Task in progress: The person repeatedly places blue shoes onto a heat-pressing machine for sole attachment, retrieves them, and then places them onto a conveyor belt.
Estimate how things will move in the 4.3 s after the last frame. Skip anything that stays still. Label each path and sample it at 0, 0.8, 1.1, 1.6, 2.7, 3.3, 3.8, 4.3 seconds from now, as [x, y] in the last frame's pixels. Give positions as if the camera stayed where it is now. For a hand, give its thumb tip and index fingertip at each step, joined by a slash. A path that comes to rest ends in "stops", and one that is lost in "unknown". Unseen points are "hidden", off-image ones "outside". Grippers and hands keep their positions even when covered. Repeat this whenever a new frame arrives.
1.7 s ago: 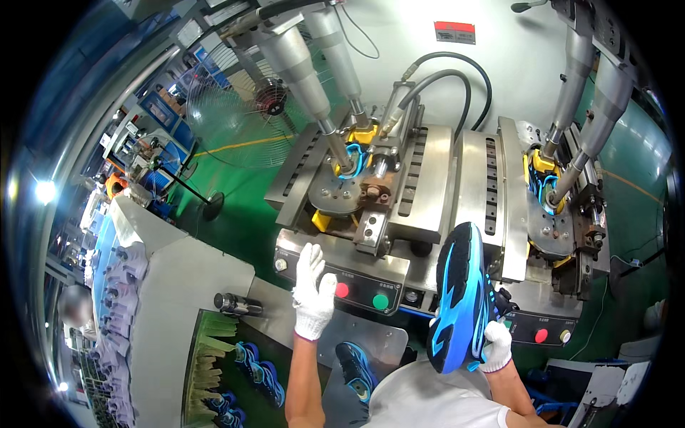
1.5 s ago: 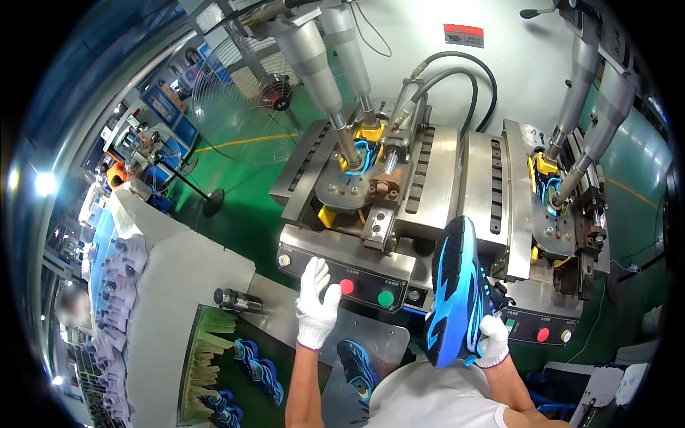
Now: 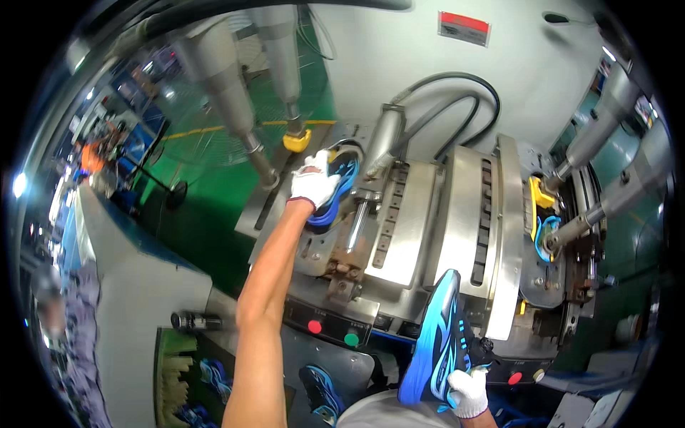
blue and black sneaker: [322, 394] [322, 394] [322, 394] [322, 394] outside hidden hidden hidden
blue and black sneaker: [334, 187] [277, 399] [284, 397] [290, 403] outside hidden hidden hidden
blue and black sneaker: [437, 340] [359, 188] [366, 171] [336, 169] stops
left hand: [337, 178]/[325, 156] [292, 411]/[272, 404] [317, 404]/[287, 402] [322, 404]/[306, 402] outside outside/[594, 427] [307, 389]/[300, 387] outside
right hand: [451, 376]/[452, 347] [347, 182]/[353, 182] [346, 164]/[347, 169] [359, 335]/[356, 306] outside unknown

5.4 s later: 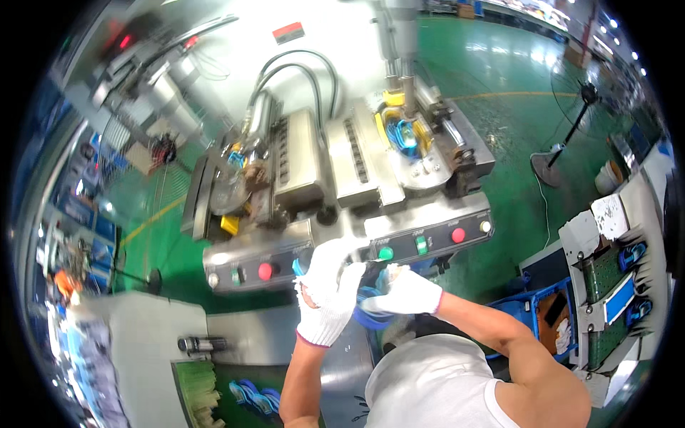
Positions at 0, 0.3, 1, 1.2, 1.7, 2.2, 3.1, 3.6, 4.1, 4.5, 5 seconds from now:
blue and black sneaker: [404, 136] [404, 136] [388, 169] [360, 279] [317, 351] [326, 349] stops
blue and black sneaker: [359, 294] [467, 241] [444, 147] [405, 131] [399, 143] [404, 116] stops
blue and black sneaker: [273, 413] [273, 413] [273, 413] [273, 413] [273, 413] [273, 407] [240, 335] [347, 214] [347, 226] [325, 218] [327, 218]
left hand: [356, 265]/[356, 243] [413, 149]/[390, 144] [370, 189]/[357, 181] [340, 307]/[325, 289] [338, 351]/[319, 363] [271, 405]/[271, 417] [274, 329]/[263, 319] [241, 253]/[225, 241] [258, 298]/[242, 288] [244, 267]/[229, 252] [246, 203]/[240, 188]
right hand: [367, 310]/[378, 287] [478, 258]/[471, 244] [456, 166]/[455, 166] [400, 133]/[405, 131] [386, 141]/[390, 130] [387, 267]/[365, 236] [281, 344]/[267, 330] [382, 232]/[355, 218] [380, 233]/[367, 229] [359, 232]/[346, 220] [355, 240]/[342, 223]

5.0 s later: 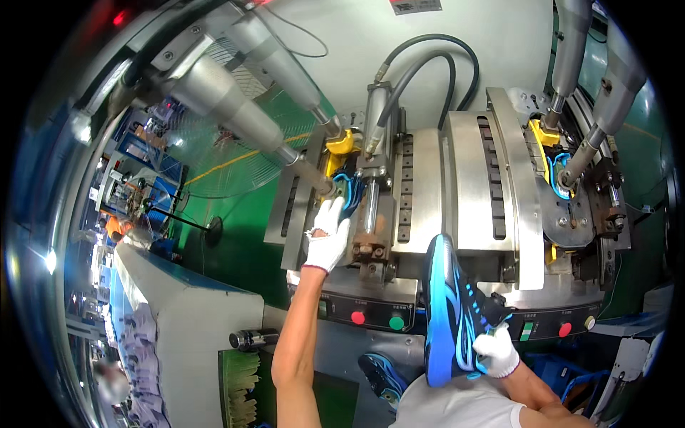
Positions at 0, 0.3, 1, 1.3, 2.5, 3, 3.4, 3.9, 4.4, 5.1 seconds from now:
blue and black sneaker: [345, 190] [341, 184] [284, 343] [332, 395] [339, 420] [442, 410] hidden hidden hidden hidden
blue and black sneaker: [384, 380] [384, 380] [384, 380] [384, 380] [382, 376] [469, 418] hidden hidden hidden hidden
blue and black sneaker: [454, 310] [468, 313] [332, 223] [375, 180] [329, 193] stops
left hand: [345, 222]/[340, 200] [348, 192]/[339, 172] [320, 344]/[295, 332] [355, 405]/[342, 402] [372, 407]/[367, 406] [436, 396]/[418, 392] [587, 424]/[589, 407] unknown
right hand: [472, 342]/[463, 306] [479, 352]/[476, 304] [349, 209]/[348, 205] [370, 177]/[376, 177] [404, 370]/[416, 360] [463, 404]/[467, 405] unknown

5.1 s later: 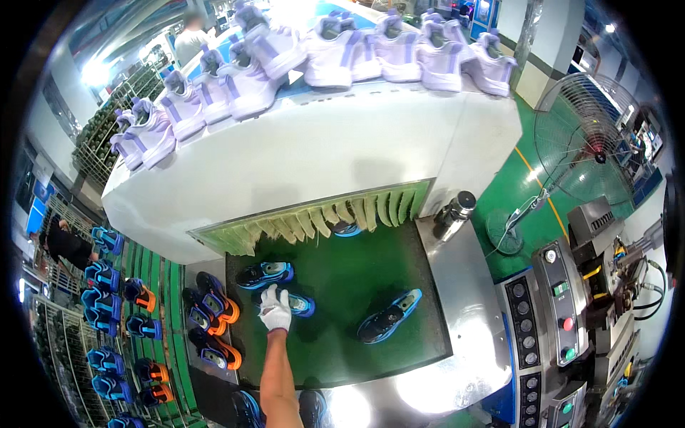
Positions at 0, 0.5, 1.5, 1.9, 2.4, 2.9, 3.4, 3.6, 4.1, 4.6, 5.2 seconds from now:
blue and black sneaker: [289, 304] [393, 384] outside hidden [595, 377] [613, 388] stops
blue and black sneaker: [390, 316] [390, 316] [390, 316] [390, 316] [390, 316] [390, 316] [395, 316] [395, 333] [527, 372] [588, 405] [601, 382]
blue and black sneaker: hidden hidden [601, 378] [605, 390] [483, 392] [472, 365] [468, 373] stops
left hand: [285, 293]/[275, 287] [404, 370]/[399, 362] [597, 389]/[603, 366] [604, 389]/[605, 375] [473, 399]/[476, 373] [469, 388]/[460, 365] [402, 316]/[387, 313] [389, 332]/[383, 325] [525, 392]/[535, 382] [573, 339]/[582, 326] [572, 331]/[582, 311]
right hand: outside [419, 399]/[428, 380] outside outside [597, 368]/[594, 373] [538, 398]/[557, 387] [496, 424]/[516, 410] [486, 421]/[502, 406] [503, 392]/[511, 373] [575, 427]/[576, 406] [584, 404]/[585, 384]

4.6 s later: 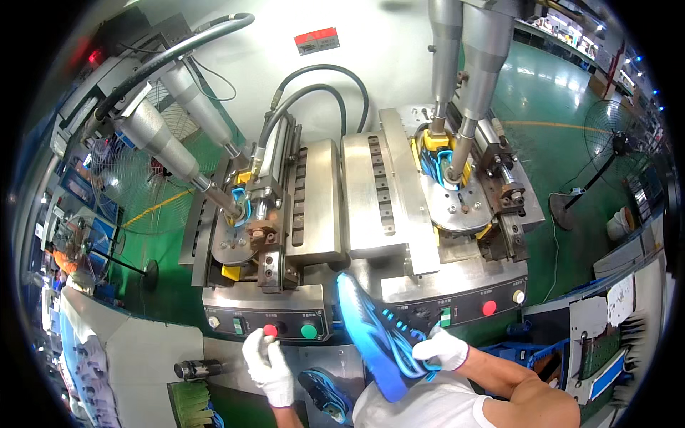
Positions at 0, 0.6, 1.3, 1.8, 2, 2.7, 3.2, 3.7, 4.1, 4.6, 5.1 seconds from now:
blue and black sneaker: [240, 203] [240, 203] [240, 203] [238, 213] [199, 254] [295, 414] [300, 417] [297, 423] [293, 425] [403, 393] [619, 364]
blue and black sneaker: [383, 335] [352, 313] [358, 297] [376, 294] [322, 275] [281, 209] [282, 206] [254, 205] stops
blue and black sneaker: [325, 394] [325, 394] [325, 394] [325, 394] [325, 394] [325, 394] [325, 394] [325, 394] [321, 391] [440, 396] [603, 409]
left hand: [272, 346]/[260, 332] [259, 351]/[240, 334] [258, 233]/[251, 213] [250, 212]/[226, 192] [232, 270]/[200, 252] [325, 423]/[306, 426] [329, 414]/[320, 422] [334, 406]/[321, 409] [323, 410]/[316, 411] [405, 398]/[390, 383] [588, 373]/[596, 341]
right hand: [413, 354]/[389, 329] [382, 335]/[359, 312] [385, 330]/[371, 297] [408, 322]/[400, 309] [347, 295]/[345, 272] [271, 204]/[276, 200] [269, 207]/[272, 202] [333, 326]/[311, 293] [333, 386]/[335, 369] [443, 397]/[456, 375] [588, 416]/[598, 419]

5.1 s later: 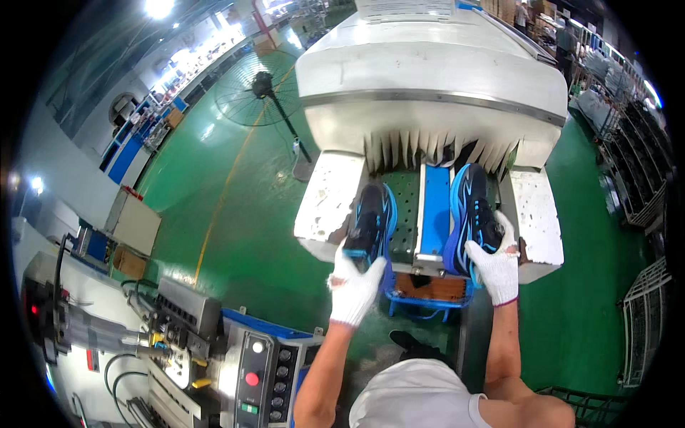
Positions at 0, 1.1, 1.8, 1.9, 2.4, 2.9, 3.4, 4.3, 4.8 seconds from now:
blue and black sneaker: [158, 345] [158, 345] [158, 345] [158, 345] [158, 345] [158, 345] [176, 360] outside outside
blue and black sneaker: outside outside outside outside outside [246, 367] [212, 345] [185, 346] [183, 368]
left hand: [384, 260]/[352, 238] outside outside outside outside [190, 351]/[182, 357] [185, 374]/[184, 375] outside outside
right hand: [471, 246]/[497, 214] [320, 389]/[309, 381] outside outside outside [279, 368]/[279, 366] [235, 349]/[236, 339] [192, 353]/[179, 340] [276, 386]/[245, 386]

